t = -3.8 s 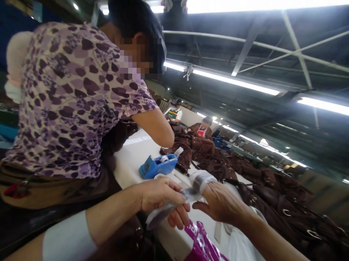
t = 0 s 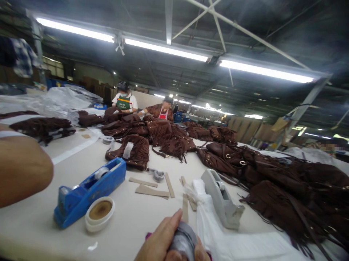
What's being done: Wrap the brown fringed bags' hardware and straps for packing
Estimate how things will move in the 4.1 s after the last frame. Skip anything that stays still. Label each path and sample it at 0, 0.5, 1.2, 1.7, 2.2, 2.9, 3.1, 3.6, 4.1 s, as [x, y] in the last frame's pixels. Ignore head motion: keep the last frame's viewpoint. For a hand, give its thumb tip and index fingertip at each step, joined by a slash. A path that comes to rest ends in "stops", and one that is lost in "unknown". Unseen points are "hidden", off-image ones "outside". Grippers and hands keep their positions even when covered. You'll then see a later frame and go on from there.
strap wrapped in white tissue paper: hidden hidden outside [169, 247] [165, 252] [168, 243] [163, 239] [160, 240] [155, 257]

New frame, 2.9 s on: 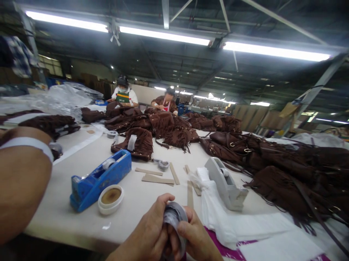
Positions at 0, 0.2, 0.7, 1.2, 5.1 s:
strap wrapped in white tissue paper: [174, 221] [170, 217] [167, 219] [162, 233] [141, 207]
brown cardboard strip: [174, 173] [174, 173] [174, 173] [174, 173] [167, 226]
left hand: [174, 227]/[174, 200] [169, 217]/[168, 197] [162, 220]/[163, 201] [164, 206]/[168, 224] [130, 213]/[140, 191]
right hand: [174, 222]/[168, 239] [167, 225]/[162, 223] [171, 225]/[172, 205] [169, 233]/[164, 210] [164, 219]/[171, 243]

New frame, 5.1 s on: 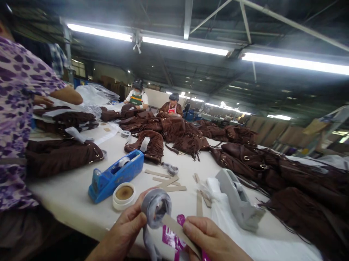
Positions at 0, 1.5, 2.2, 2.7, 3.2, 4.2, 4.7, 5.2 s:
strap wrapped in white tissue paper: [156, 207] [188, 225] [191, 214] [192, 211] [188, 214] [188, 211] [184, 224] [186, 230]
brown cardboard strip: [179, 231] [183, 218] [190, 212] [191, 206] [185, 206] [185, 198] [194, 216] [190, 214]
left hand: [147, 212]/[154, 192] [190, 252]/[194, 242] [186, 236]/[192, 223] [191, 221]/[193, 216] [188, 222]/[189, 205] [191, 218]/[194, 211] [189, 232]/[206, 225] [193, 227]/[196, 230]
right hand: [180, 223]/[184, 249] [188, 225]/[179, 216] [193, 215]/[187, 208] [193, 214]/[187, 205] [192, 227]/[188, 231] [197, 231]/[193, 213] [193, 219]/[197, 227] [188, 217]/[192, 224]

